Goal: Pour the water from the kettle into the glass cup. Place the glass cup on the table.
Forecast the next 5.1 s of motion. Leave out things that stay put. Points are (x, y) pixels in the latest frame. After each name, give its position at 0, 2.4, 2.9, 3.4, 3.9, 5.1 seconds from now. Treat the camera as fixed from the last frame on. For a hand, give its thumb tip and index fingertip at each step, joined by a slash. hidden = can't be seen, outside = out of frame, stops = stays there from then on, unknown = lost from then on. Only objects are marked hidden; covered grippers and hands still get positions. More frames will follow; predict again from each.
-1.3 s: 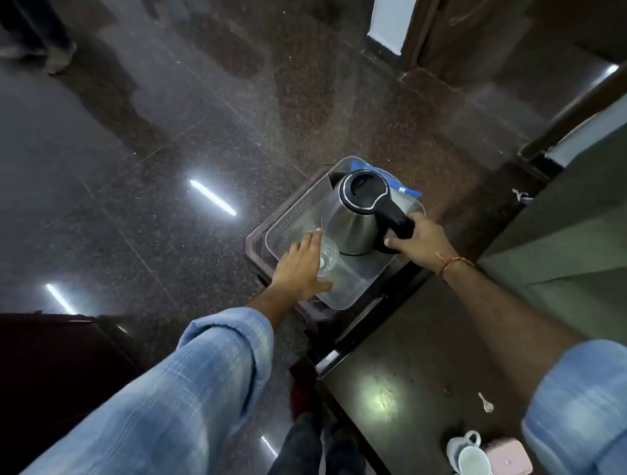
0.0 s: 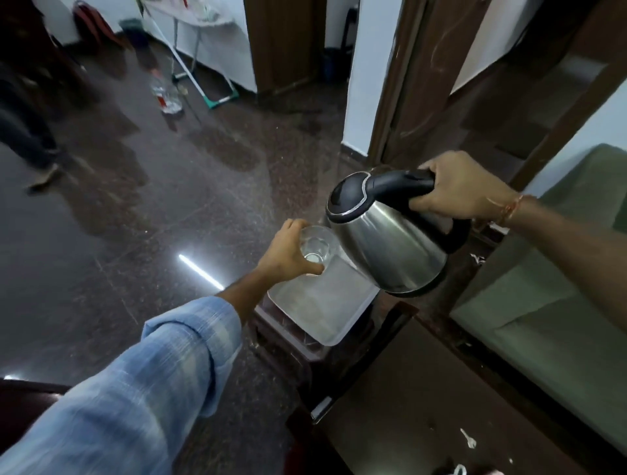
steel electric kettle: (390, 235) hidden hidden (457, 253) (412, 250) (333, 269)
clear glass cup: (316, 247) (358, 267) (357, 265) (351, 262) (329, 252) (288, 281)
left hand: (323, 270)/(311, 231) (363, 290)/(355, 237) (363, 289)/(354, 238) (357, 287)/(347, 235) (339, 273)/(323, 227) (298, 304)/(283, 263)

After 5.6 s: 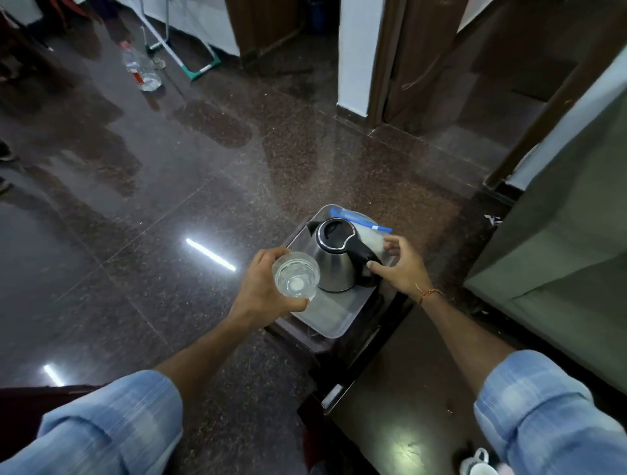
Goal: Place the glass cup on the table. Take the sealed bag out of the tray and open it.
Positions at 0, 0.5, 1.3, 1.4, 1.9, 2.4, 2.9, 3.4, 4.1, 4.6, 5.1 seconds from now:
clear glass cup: (296, 276) (422, 289) outside outside outside (591, 474) (586, 474) stops
left hand: (307, 305)/(291, 255) (431, 327)/(422, 263) outside outside outside/(622, 466) outside/(592, 458) outside/(598, 445) outside outside (494, 372)/(492, 284) (343, 245)/(340, 191)
right hand: (368, 266)/(384, 242) (537, 293)/(569, 264) outside outside outside outside outside outside outside (593, 335)/(615, 303) (392, 222)/(401, 197)

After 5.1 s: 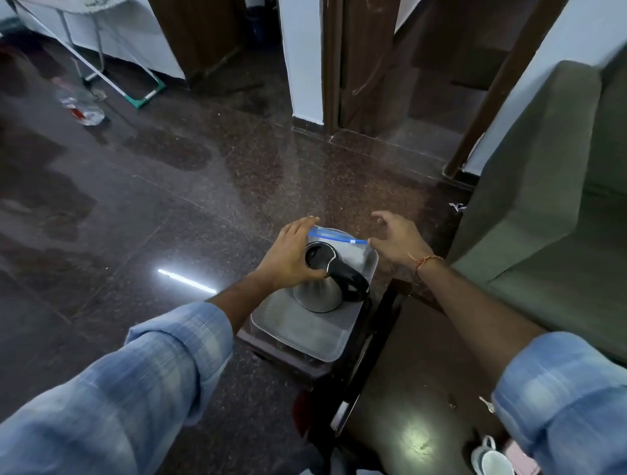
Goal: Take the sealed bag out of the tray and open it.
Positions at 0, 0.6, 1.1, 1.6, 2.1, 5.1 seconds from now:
clear zip bag with blue seal: (343, 245) (327, 239) (328, 242) (367, 232) (465, 296) outside
white tissue: hidden hidden hidden (368, 236) (459, 322) hidden
left hand: (327, 274)/(315, 220) (308, 260)/(308, 214) (297, 256)/(302, 216) (359, 206)/(351, 195) (475, 287)/(462, 292) outside
right hand: (370, 242)/(374, 216) (345, 250)/(340, 237) (343, 251)/(346, 245) (379, 222)/(374, 219) (492, 292)/(482, 310) unknown

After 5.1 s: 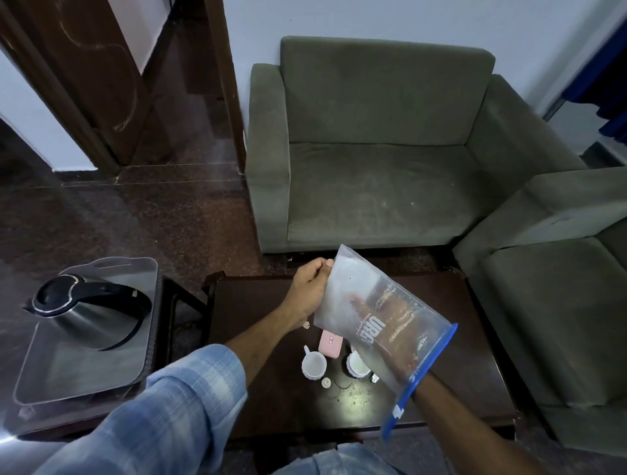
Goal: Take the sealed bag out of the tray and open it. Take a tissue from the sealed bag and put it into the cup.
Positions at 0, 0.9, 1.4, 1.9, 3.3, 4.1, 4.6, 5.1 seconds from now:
clear zip bag with blue seal: (380, 328) (350, 303) (324, 270) (332, 280) (355, 300) (410, 272) (429, 298) (457, 332)
white tissue: hidden (347, 289) (451, 301) (428, 300) (401, 305) stops
left hand: (332, 260)/(334, 279) (295, 252)/(305, 268) (272, 240)/(296, 251) (313, 271)/(312, 272) (335, 292)/(330, 297) (377, 259)/(380, 253) (385, 261)/(401, 265) (435, 288)/(459, 297)

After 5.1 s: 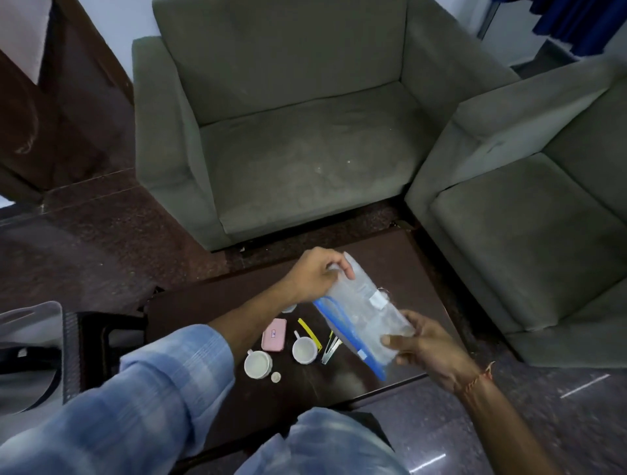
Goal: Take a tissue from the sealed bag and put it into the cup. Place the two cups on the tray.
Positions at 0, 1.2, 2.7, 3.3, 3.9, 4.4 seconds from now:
clear zip bag with blue seal: (362, 313) (397, 283) (392, 292) stops
small white cup: (258, 364) (258, 364) (259, 361) (261, 364) (238, 364) (88, 441)
small white cup: (305, 350) (305, 350) (298, 350) (298, 352) (293, 347) (157, 408)
left hand: (329, 273)/(352, 278) (354, 273)/(364, 263) (257, 370)/(257, 350) (262, 377)/(256, 346) (243, 386)/(234, 349) (90, 469)/(86, 417)
right hand: (380, 345)/(382, 319) (388, 303)/(391, 284) (300, 368)/(292, 333) (303, 355)/(297, 340) (298, 357)/(291, 329) (174, 413)/(171, 399)

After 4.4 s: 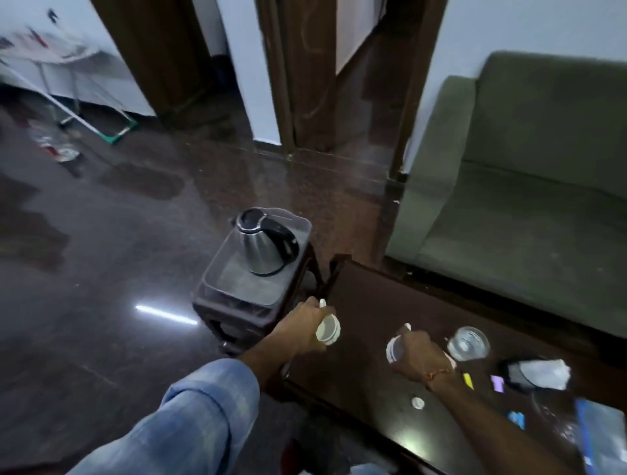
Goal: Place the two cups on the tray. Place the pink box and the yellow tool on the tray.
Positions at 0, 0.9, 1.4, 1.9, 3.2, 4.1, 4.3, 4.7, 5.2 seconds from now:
small white cup: (326, 328) (214, 270) (225, 264) (235, 266) (234, 273) stops
small white cup: (397, 349) (253, 268) (244, 268) (252, 280) (263, 284) stops
pink box: (438, 366) (438, 366) (438, 366) (438, 366) (438, 366) (438, 366) (438, 366) (440, 365) (432, 352)
yellow tool: (468, 380) (468, 380) (468, 380) (468, 380) (468, 380) (468, 380) (468, 380) (467, 384) (480, 388)
left hand: (323, 348)/(332, 312) (221, 286)/(214, 263) (231, 273)/(222, 263) (239, 274)/(230, 266) (330, 343)/(331, 327) (437, 383)/(426, 365) (454, 394)/(437, 359) (450, 384)/(429, 348) (435, 371)/(422, 340)
right hand: (396, 362)/(394, 350) (272, 279)/(256, 269) (251, 277)/(243, 270) (260, 286)/(256, 285) (408, 395)/(440, 362) (489, 410)/(495, 409) (475, 394)/(484, 390) (469, 389)/(473, 391) (473, 393)/(484, 398)

